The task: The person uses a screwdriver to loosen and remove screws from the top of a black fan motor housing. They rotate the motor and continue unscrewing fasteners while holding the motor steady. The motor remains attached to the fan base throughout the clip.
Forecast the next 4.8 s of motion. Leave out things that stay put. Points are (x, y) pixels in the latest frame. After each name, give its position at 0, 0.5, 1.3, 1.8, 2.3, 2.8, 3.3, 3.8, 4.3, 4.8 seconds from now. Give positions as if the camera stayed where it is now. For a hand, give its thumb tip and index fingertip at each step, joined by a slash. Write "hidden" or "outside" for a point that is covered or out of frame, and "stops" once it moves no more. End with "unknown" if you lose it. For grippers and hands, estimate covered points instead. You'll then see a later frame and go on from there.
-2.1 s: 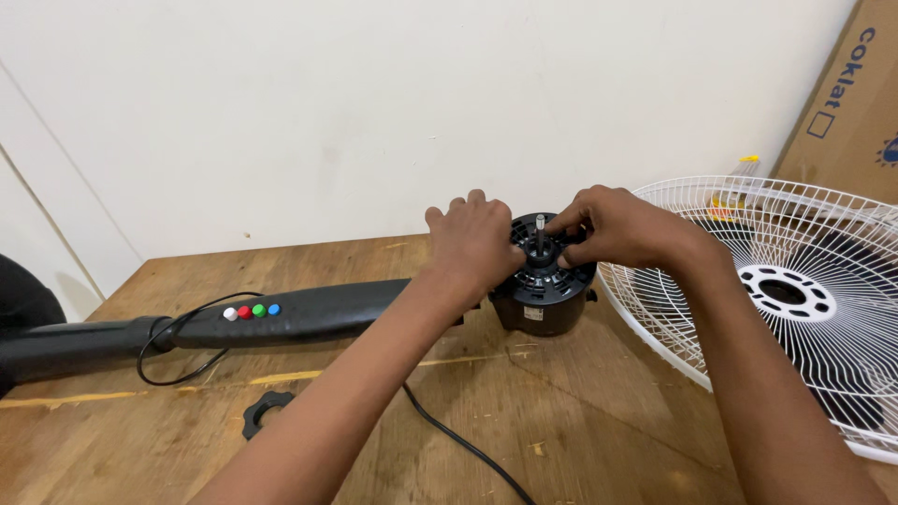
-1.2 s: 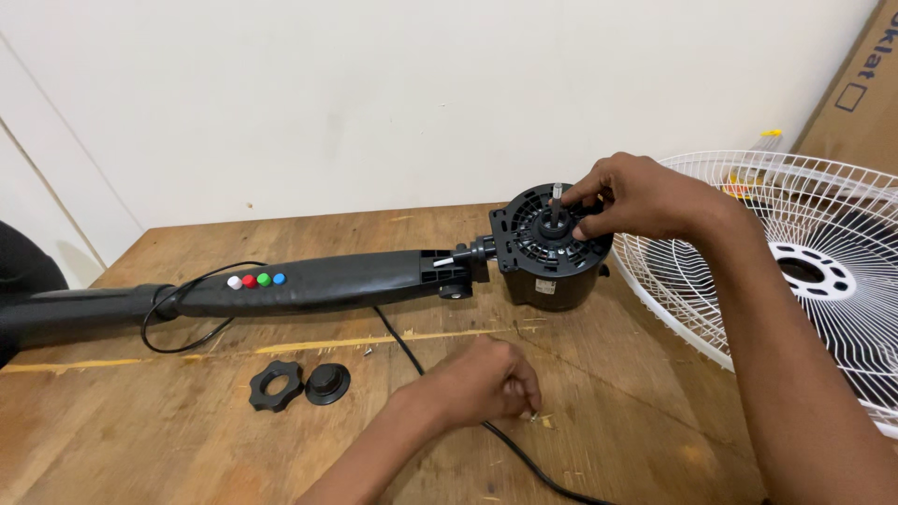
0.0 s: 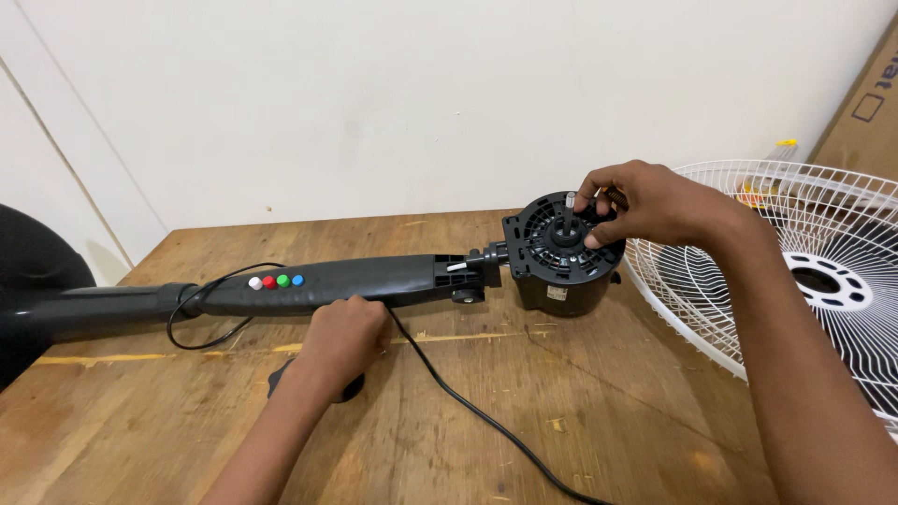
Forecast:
orange and black screwdriver: hidden hidden (610, 171) (595, 173) (593, 173) (577, 176) (575, 175) (577, 186) (579, 179) (554, 187)
left hand: (377, 341)/(376, 342) (559, 273)/(543, 227) (589, 285)/(546, 195) (589, 281)/(547, 196) (585, 280)/(545, 198) (587, 279)/(547, 197) (589, 278)/(547, 195) (572, 283)/(540, 175) (559, 291)/(532, 191) (562, 293)/(540, 219)
right hand: (581, 249)/(583, 216) (583, 251)/(585, 216) (604, 173)/(593, 133) (586, 166)/(588, 142) (585, 168)/(587, 140) (570, 170)/(555, 132) (556, 177)/(562, 135) (560, 187)/(561, 152) (562, 177)/(559, 134) (533, 185)/(519, 146)

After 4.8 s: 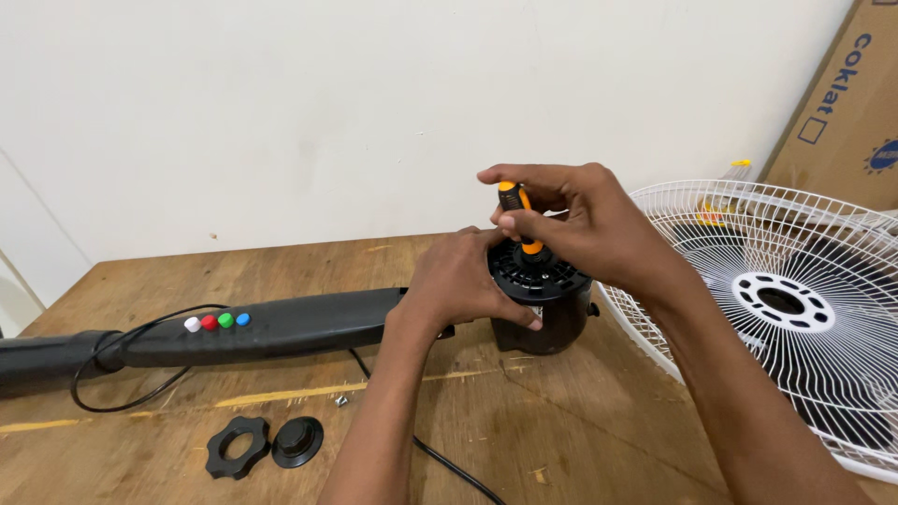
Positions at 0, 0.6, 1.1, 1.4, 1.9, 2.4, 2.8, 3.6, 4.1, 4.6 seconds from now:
orange and black screwdriver: (522, 223) (547, 205) (551, 209) (549, 210) (535, 216) (541, 210) (538, 212) (542, 213) (543, 210) (550, 208)
left hand: (532, 330)/(506, 251) (532, 327)/(494, 227) (530, 332)/(496, 231) (528, 333)/(500, 227) (530, 330)/(500, 235) (528, 328)/(496, 225) stops
right hand: (500, 221)/(484, 180) (518, 207)/(537, 164) (525, 207)/(527, 167) (526, 210)/(518, 169) (514, 213)/(495, 174) (535, 206)/(517, 170) (523, 207)/(507, 167) (535, 200)/(516, 158) (532, 204)/(526, 186) (547, 194)/(533, 170)

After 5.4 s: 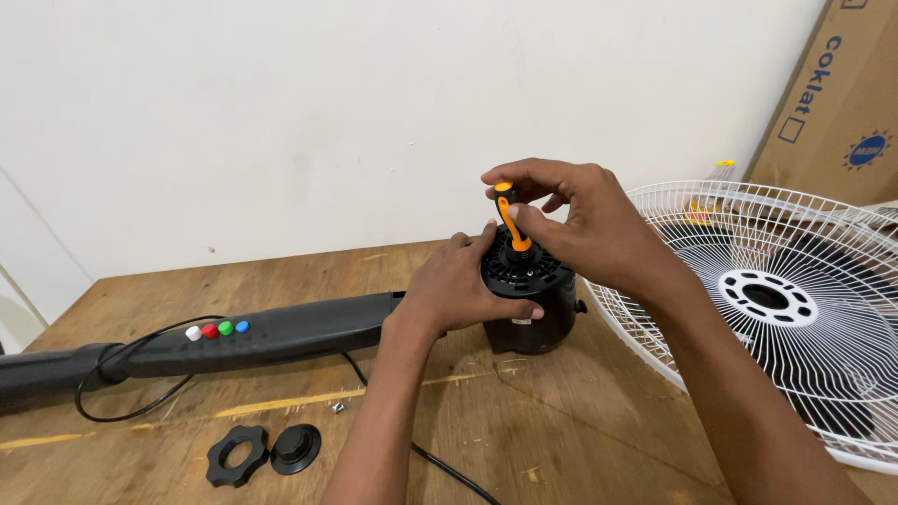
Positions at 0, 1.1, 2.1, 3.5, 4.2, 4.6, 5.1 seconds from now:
black pedestal fan body with motor: (309, 325) (309, 328) (306, 316) (274, 299) (282, 292) (284, 301) (295, 326)
orange and black screwdriver: (512, 222) (546, 207) (617, 276) (583, 252) (580, 248) (592, 277) (627, 235)
left hand: (534, 323)/(489, 229) (549, 318)/(496, 235) (445, 287)/(442, 270) (404, 235)/(415, 203) (410, 259)/(428, 211) (433, 278)/(439, 256) (435, 322)/(439, 307)
right hand: (513, 212)/(485, 176) (540, 188)/(543, 167) (549, 209)/(562, 275) (535, 267)/(531, 206) (516, 231)/(537, 203) (540, 193)/(568, 257) (574, 205)/(581, 196)

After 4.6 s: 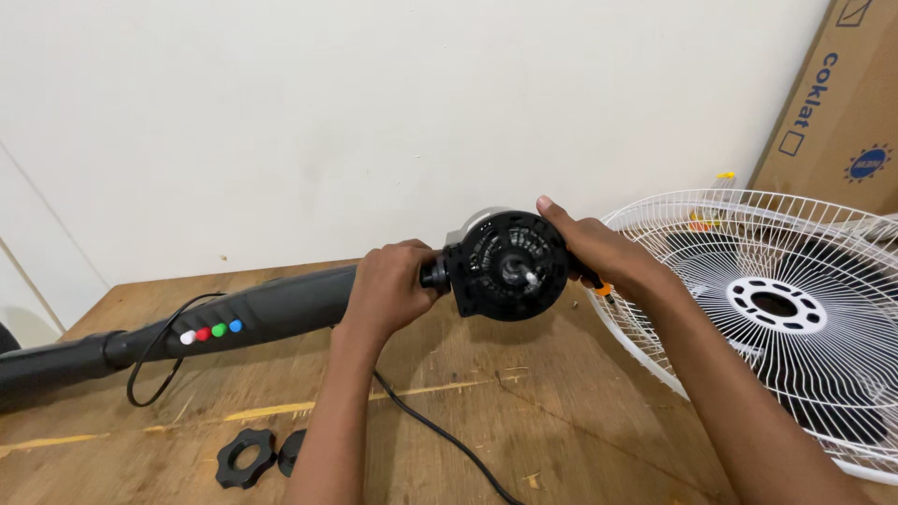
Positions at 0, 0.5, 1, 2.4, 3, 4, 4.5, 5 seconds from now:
black pedestal fan body with motor: (295, 306) (306, 330) (304, 340) (299, 337) (309, 333) (374, 329) (366, 325) (304, 330)
orange and black screwdriver: (598, 285) (632, 244) (573, 257) hidden hidden (569, 254) (584, 241) hidden
left hand: (440, 284)/(445, 263) (442, 329)/(446, 314) (447, 357)/(450, 329) (458, 271)/(465, 261) (470, 297)/(461, 298) (558, 300)/(558, 296) (558, 296)/(556, 293) (497, 233)/(499, 231)
right hand: (546, 201)/(574, 266) (579, 214)/(587, 205) (525, 285)/(542, 272) (517, 253)/(525, 271) (515, 255)/(523, 277) (520, 283)/(543, 255) (535, 280)/(561, 242) (527, 269)/(560, 241)

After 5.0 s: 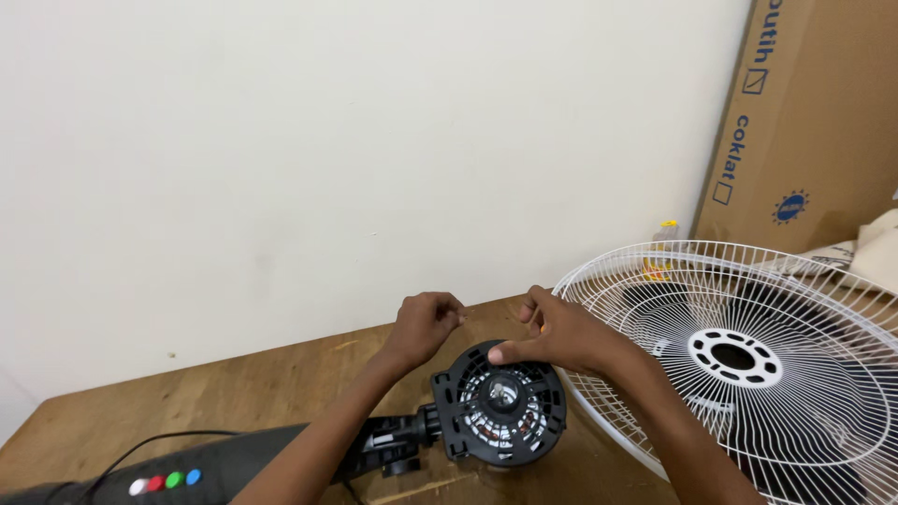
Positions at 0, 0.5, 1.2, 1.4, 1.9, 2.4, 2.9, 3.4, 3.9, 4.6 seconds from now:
black pedestal fan body with motor: (260, 460) (241, 461) (257, 457) (254, 455) (255, 473) (255, 477) (257, 463) (248, 447) stops
orange and black screwdriver: hidden hidden hidden hidden (530, 336) (532, 352) (536, 360) (535, 345) (557, 351) (558, 331)
small silver screw: (460, 321) hidden hidden hidden outside hidden hidden hidden hidden hidden
left hand: (460, 314)/(461, 311) (341, 469)/(344, 465) outside (347, 501)/(343, 501) (477, 489)/(453, 349) (463, 478)/(443, 346) (405, 476)/(394, 427) (397, 428)/(391, 384) stops
right hand: (493, 360)/(522, 320) (496, 340)/(507, 338) (494, 339)/(507, 347) (490, 339)/(505, 345) (491, 354)/(504, 359) (509, 433)/(488, 334) (533, 466)/(484, 335) (508, 420)/(492, 323) (522, 400)/(548, 359) (532, 382)/(520, 335)

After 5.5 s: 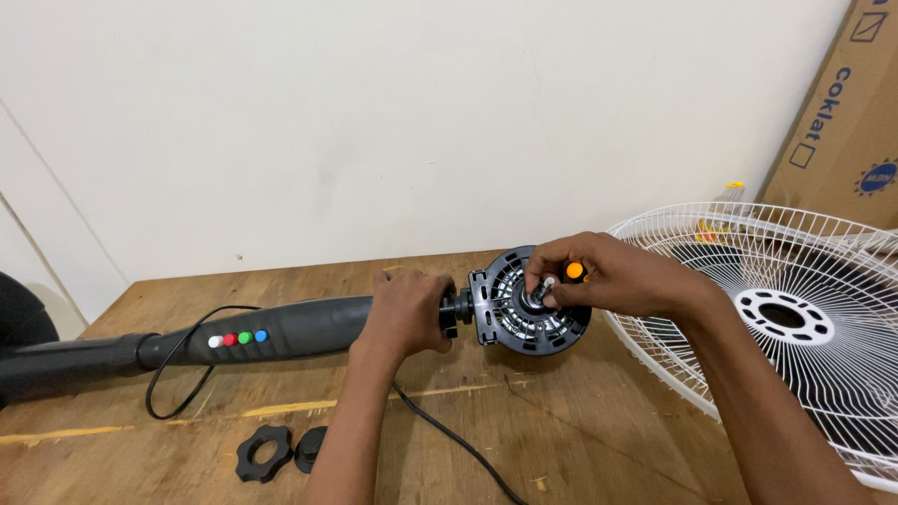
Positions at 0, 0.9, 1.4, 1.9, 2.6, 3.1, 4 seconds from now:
orange and black screwdriver: (574, 271) (584, 263) (579, 260) (576, 259) (607, 264) (613, 270) (609, 256)
left hand: (440, 347)/(441, 304) (440, 347)/(442, 306) (437, 345)/(437, 309) (439, 341)/(439, 304) (438, 342)/(438, 303) (442, 362)/(444, 322) (496, 336)/(483, 263)
right hand: (547, 302)/(532, 295) (547, 297)/(528, 284) (539, 298)/(552, 291) (533, 297)/(550, 291) (559, 291)/(579, 290) (572, 290)/(587, 295) (566, 269)/(580, 274)

